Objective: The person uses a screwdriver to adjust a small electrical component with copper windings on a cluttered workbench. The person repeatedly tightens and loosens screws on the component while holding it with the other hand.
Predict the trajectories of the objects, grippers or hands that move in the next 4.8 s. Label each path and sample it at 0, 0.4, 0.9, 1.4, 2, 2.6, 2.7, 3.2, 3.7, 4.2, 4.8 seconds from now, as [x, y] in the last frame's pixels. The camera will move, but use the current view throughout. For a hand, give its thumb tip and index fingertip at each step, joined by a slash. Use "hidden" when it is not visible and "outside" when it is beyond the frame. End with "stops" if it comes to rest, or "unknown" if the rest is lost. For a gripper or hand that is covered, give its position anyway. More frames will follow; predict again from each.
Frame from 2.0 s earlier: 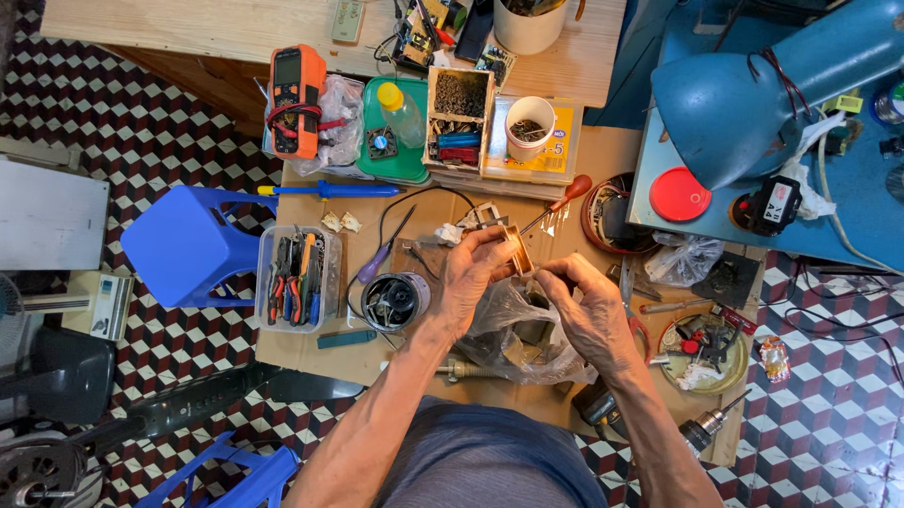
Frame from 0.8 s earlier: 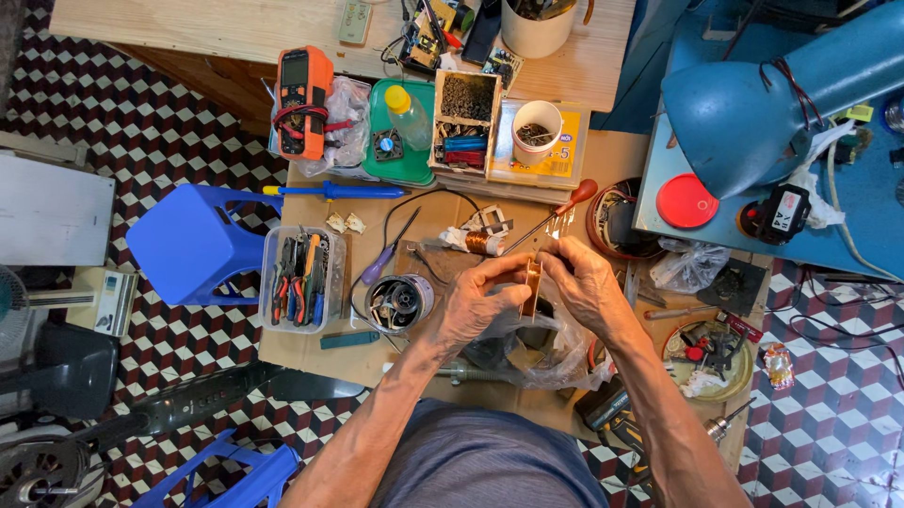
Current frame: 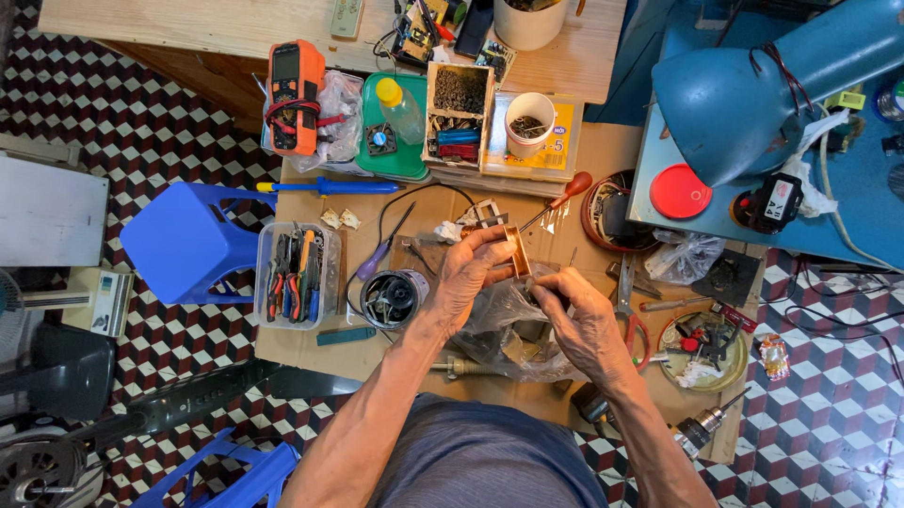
small rectangular coil bobbin with copper windings: [516, 253] [516, 251] [516, 263] [522, 278] [492, 239] [518, 281] [519, 283] [523, 291] [489, 336] [528, 257] [539, 228]
left hand: [505, 245]/[509, 232] [508, 244]/[508, 228] [519, 268]/[507, 235] [518, 284]/[514, 249] [482, 238]/[482, 226] [518, 281]/[512, 252] [517, 287]/[511, 257] [522, 294]/[513, 262] [471, 334]/[491, 313] [503, 251]/[521, 246] [513, 223]/[532, 217]
right hand: [540, 294]/[539, 287] [541, 293]/[540, 290] [545, 276]/[548, 272] [543, 242]/[548, 235] [541, 303]/[544, 290] [539, 244]/[547, 235] [540, 244]/[547, 236] [542, 253]/[548, 247] [514, 329]/[514, 328] [553, 276]/[555, 276] [566, 278]/[570, 274]

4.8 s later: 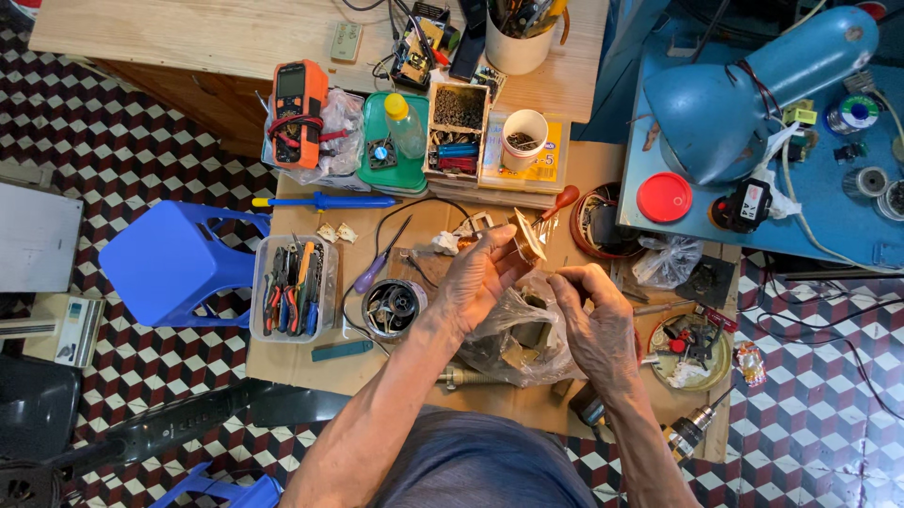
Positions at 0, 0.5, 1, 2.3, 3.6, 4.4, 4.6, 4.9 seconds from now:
small rectangular coil bobbin with copper windings: [525, 237] [537, 266] [530, 276] [529, 276] [530, 275] [524, 242] [516, 245] [526, 276]
left hand: [503, 231]/[518, 229] [534, 268]/[532, 239] [527, 277]/[530, 249] [524, 279]/[518, 250] [520, 274]/[527, 248] [510, 239]/[515, 224] [513, 247]/[503, 223] [523, 282]/[516, 248]
right hand: [554, 280]/[557, 278] [559, 250]/[565, 247] [544, 235]/[550, 231] [544, 232]/[549, 227] [538, 238]/[538, 236] [537, 290]/[534, 288] [537, 288]/[535, 284] [539, 245]/[540, 239]

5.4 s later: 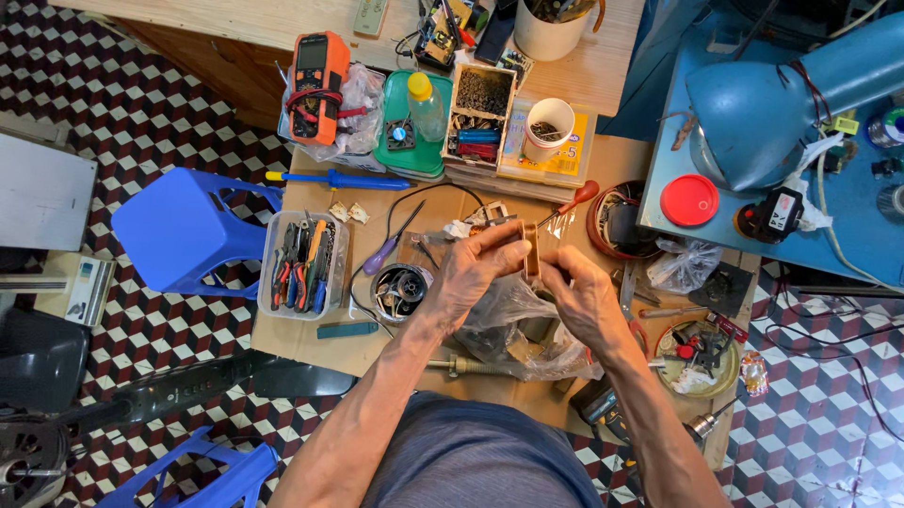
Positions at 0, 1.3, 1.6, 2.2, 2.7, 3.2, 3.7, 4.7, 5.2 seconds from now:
small rectangular coil bobbin with copper windings: [531, 253] [534, 248] [538, 253] [546, 266] [538, 251] [540, 272] [545, 275] [537, 270] [543, 282]
left hand: [520, 248]/[522, 226] [524, 244]/[527, 226] [533, 250]/[528, 227] [535, 268]/[544, 242] [530, 250]/[532, 228] [534, 272]/[534, 246] [535, 274]/[541, 251] [538, 268]/[528, 242] [537, 281]/[531, 256]
right hand: [540, 268]/[540, 264] [543, 291]/[539, 287] [559, 279]/[558, 277] [555, 257]/[551, 259] [556, 282]/[555, 281] [552, 237]/[554, 235] [556, 242]/[557, 241] stops

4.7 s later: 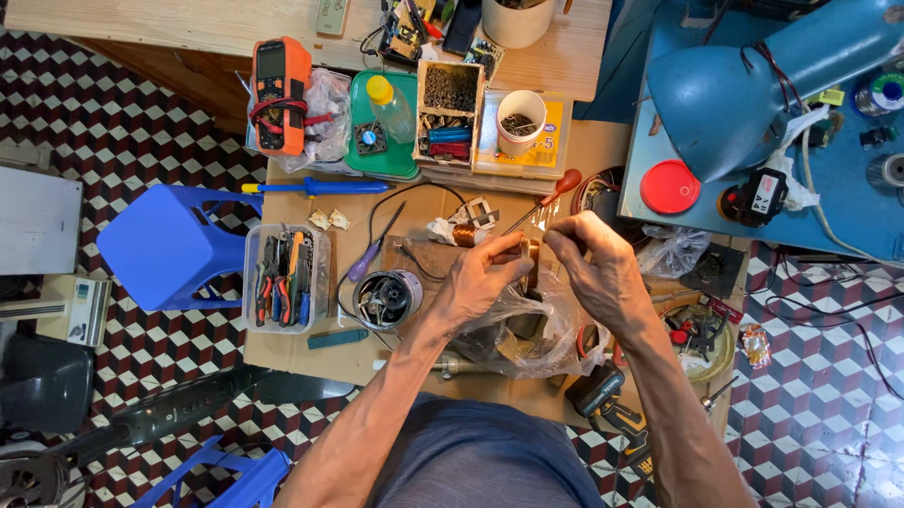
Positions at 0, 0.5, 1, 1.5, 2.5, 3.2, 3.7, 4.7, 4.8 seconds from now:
small rectangular coil bobbin with copper windings: [530, 265] [535, 278] [515, 242] [502, 233] [525, 271] [492, 243] [504, 237] [521, 272] [520, 273]
left hand: [529, 264]/[519, 235] [528, 278]/[523, 251] [503, 239]/[510, 225] [491, 230]/[497, 217] [516, 266]/[521, 247] [469, 232]/[492, 229] [482, 229]/[494, 224] [518, 271]/[516, 247] [516, 273]/[513, 248]
right hand: [551, 240]/[553, 237] [548, 238]/[550, 238] [538, 281]/[536, 281] [535, 290]/[533, 291] [537, 247]/[535, 247] [525, 282]/[524, 276] [527, 279]/[528, 275] [541, 234]/[544, 229] [542, 232]/[545, 227]

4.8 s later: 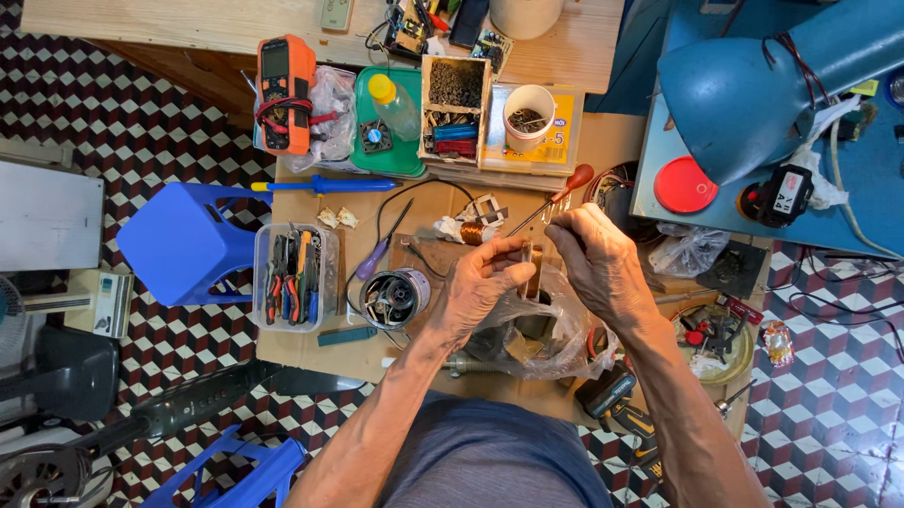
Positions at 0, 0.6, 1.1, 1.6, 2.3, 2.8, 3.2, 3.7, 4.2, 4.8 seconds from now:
small rectangular coil bobbin with copper windings: [531, 271] [501, 245] [513, 240] [526, 260] [529, 277] [505, 244] [514, 236] [526, 241] [535, 260] [529, 266]
left hand: [527, 272]/[525, 245] [476, 233]/[492, 225] [498, 233]/[505, 220] [522, 260]/[519, 233] [526, 278]/[525, 245] [481, 235]/[501, 226] [497, 230]/[506, 219] [518, 240]/[514, 214] [529, 262]/[526, 230] [520, 263]/[532, 237]
right hand: [553, 231]/[557, 224] [541, 276]/[543, 274] [536, 284]/[534, 278] [546, 240]/[551, 235] [552, 232]/[559, 228] [541, 271]/[544, 270] [541, 276]/[542, 274] [549, 272]/[552, 268] [551, 239]/[560, 232] [550, 238]/[558, 235]

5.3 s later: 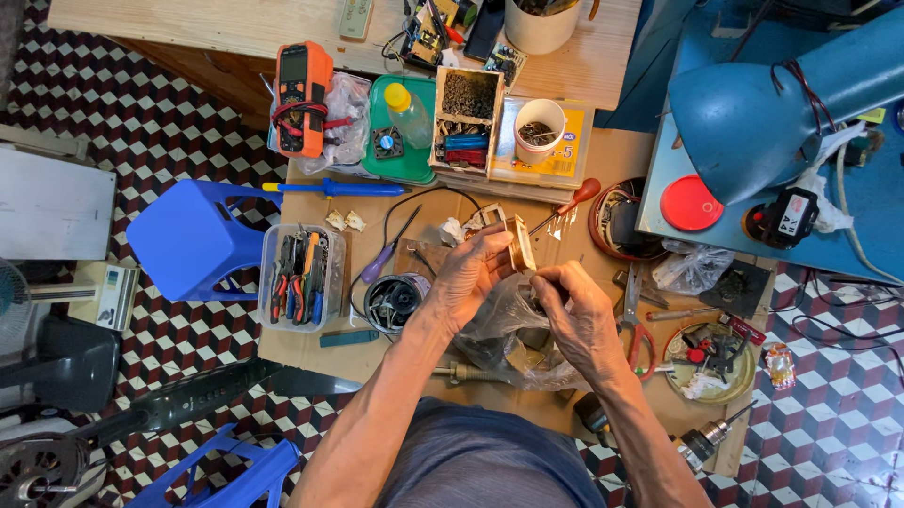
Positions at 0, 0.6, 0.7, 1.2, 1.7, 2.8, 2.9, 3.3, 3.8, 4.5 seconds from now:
small rectangular coil bobbin with copper windings: [518, 246] [533, 265] [534, 265] [536, 278] [502, 238] [520, 255] [522, 269] [526, 283] [532, 288] [517, 254]
left hand: [501, 239]/[509, 228] [528, 268]/[529, 239] [528, 270]/[529, 240] [523, 275]/[537, 254] [490, 233]/[495, 223] [514, 257]/[510, 227] [522, 273]/[516, 239] [524, 290]/[523, 254] [521, 292]/[529, 261] [501, 248]/[511, 236]
right hand: [536, 284]/[540, 281] [552, 246]/[557, 239] [554, 243]/[559, 235] [550, 246]/[556, 241] [536, 286]/[537, 283] [541, 282]/[540, 278] [545, 265]/[547, 260] [544, 241]/[546, 235] [542, 249]/[540, 248] [539, 302]/[537, 301]

